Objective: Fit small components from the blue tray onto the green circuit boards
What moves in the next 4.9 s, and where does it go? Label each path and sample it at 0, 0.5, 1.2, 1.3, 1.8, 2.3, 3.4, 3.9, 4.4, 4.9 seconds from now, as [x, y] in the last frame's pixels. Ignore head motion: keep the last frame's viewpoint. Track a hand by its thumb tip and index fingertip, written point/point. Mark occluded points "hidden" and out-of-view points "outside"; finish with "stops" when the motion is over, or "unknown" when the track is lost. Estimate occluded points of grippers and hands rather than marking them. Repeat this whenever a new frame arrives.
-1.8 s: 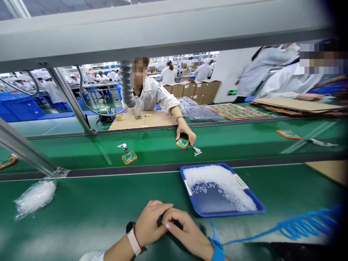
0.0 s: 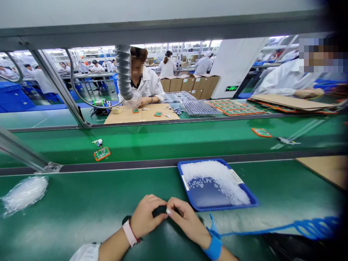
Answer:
left hand: [168, 216]/[170, 209] [164, 219]/[170, 201] [165, 216]/[169, 201] [165, 216]/[170, 201] [168, 224]/[171, 202] [174, 237]/[175, 207] [167, 215]/[171, 208] [165, 216]/[158, 222] [168, 218]/[163, 222] [167, 219]/[161, 223]
right hand: [166, 208]/[171, 217] [163, 216]/[172, 225] [164, 215]/[169, 222] [164, 215]/[170, 223] [163, 220]/[172, 230] [168, 234]/[172, 243] [161, 248]/[155, 219] [164, 241]/[159, 216] [166, 230]/[159, 224] [167, 228]/[159, 223]

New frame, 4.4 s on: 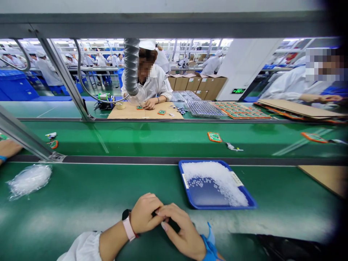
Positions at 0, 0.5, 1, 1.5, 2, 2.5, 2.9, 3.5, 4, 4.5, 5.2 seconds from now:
left hand: [167, 213]/[162, 216] [167, 213]/[160, 217] [168, 216]/[162, 222] [167, 217]/[160, 224] [169, 218]/[165, 220] [168, 215]/[168, 216] [169, 220]/[165, 221] [166, 205]/[162, 213] [167, 210]/[164, 213] [162, 198]/[160, 205] [158, 157]/[156, 154]
right hand: [165, 224]/[159, 218] [165, 222]/[158, 216] [168, 217]/[160, 212] [180, 200]/[165, 208] [178, 200]/[167, 203] [178, 200]/[168, 202] [174, 206]/[165, 208] [176, 200]/[168, 204] [176, 201]/[169, 205] [174, 202]/[167, 206] [173, 199]/[167, 204]

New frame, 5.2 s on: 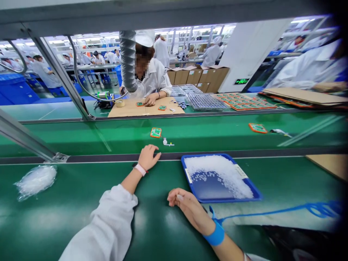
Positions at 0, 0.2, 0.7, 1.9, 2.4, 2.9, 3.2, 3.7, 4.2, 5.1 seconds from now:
green circuit board with orange rim: [156, 133] [155, 132] [152, 129] [140, 105] stops
green circuit board with orange rim: [140, 104] [140, 104] [140, 104] [161, 166] [162, 172] [161, 198] [160, 198] [158, 199] [158, 198] [162, 198]
left hand: [160, 154]/[158, 150] [161, 144]/[158, 140] [152, 142]/[151, 134] [159, 179]/[157, 157] [165, 183]/[164, 164] [164, 212]/[163, 187] [166, 205]/[164, 186] [160, 190]/[161, 193] [160, 191]/[158, 190] [160, 190]/[160, 188]
right hand: [176, 195]/[171, 199] [176, 195]/[171, 199] [176, 196]/[171, 201] [209, 176]/[211, 179] [209, 178]/[208, 182] [208, 179]/[207, 182] [202, 175]/[201, 180] [165, 190]/[164, 194] [169, 188]/[169, 192] [208, 181]/[208, 185]

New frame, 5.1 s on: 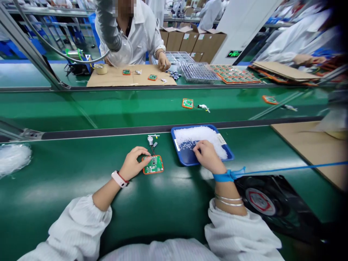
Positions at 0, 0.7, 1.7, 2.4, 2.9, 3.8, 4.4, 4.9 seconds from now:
green circuit board with orange rim: [153, 165] [151, 167] [154, 167] [132, 111] [63, 105] stops
left hand: [151, 158]/[150, 157] [152, 159]/[153, 161] [155, 178]/[153, 156] [135, 119]/[130, 108] [147, 123]/[147, 124] [150, 144]/[149, 145] [145, 144]/[144, 146] [138, 143]/[141, 148]
right hand: [194, 148]/[194, 151] [156, 158]/[156, 162] [162, 151]/[161, 155] [165, 149]/[161, 152] [163, 150]/[160, 154] [162, 153]/[160, 155] stops

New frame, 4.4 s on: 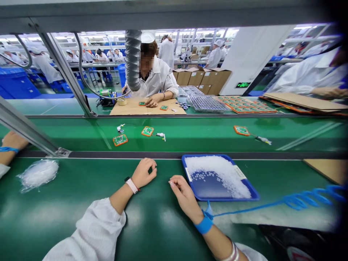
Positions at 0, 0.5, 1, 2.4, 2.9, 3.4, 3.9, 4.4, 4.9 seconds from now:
green circuit board with orange rim: [142, 104] [142, 104] [142, 104] [142, 104] [142, 104] [142, 104] [142, 104] [159, 164] [159, 188]
green circuit board with orange rim: [147, 131] [147, 131] [147, 131] [134, 121] [136, 120] [137, 110] stops
left hand: [155, 169]/[154, 172] [148, 168]/[151, 174] [152, 165]/[156, 166] [139, 125]/[134, 126] [131, 117]/[133, 120] [131, 116]/[132, 117] [137, 126]/[137, 125] [162, 173]/[163, 156] [164, 202]/[164, 178]
right hand: [171, 182]/[170, 186] [171, 182]/[170, 187] [170, 183]/[168, 187] [169, 185]/[169, 191] [168, 184]/[168, 190] [168, 185]/[168, 190] [170, 186]/[171, 193] [210, 175]/[212, 179] [209, 181]/[207, 184]

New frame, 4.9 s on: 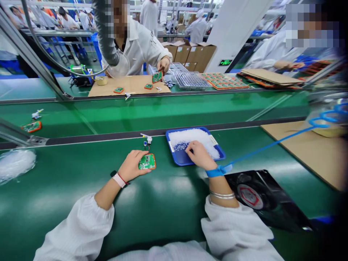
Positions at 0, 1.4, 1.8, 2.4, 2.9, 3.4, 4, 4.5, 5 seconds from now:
green circuit board with orange rim: [147, 162] [148, 164] [146, 164] [144, 165] [143, 165] [139, 109] [132, 112] stops
left hand: [151, 172]/[150, 153] [152, 176]/[146, 161] [153, 175]/[148, 161] [148, 160]/[149, 164] [150, 179]/[150, 158] [142, 117]/[134, 107] [155, 149]/[155, 150] [155, 165]/[156, 163] [158, 171]/[157, 170]
right hand: [189, 149]/[187, 153] [188, 146]/[188, 149] [185, 146]/[185, 149] [152, 160]/[152, 164] [155, 155]/[155, 158] [160, 153]/[158, 155] [157, 156]/[157, 156] [154, 162]/[154, 166] [156, 161]/[160, 172]

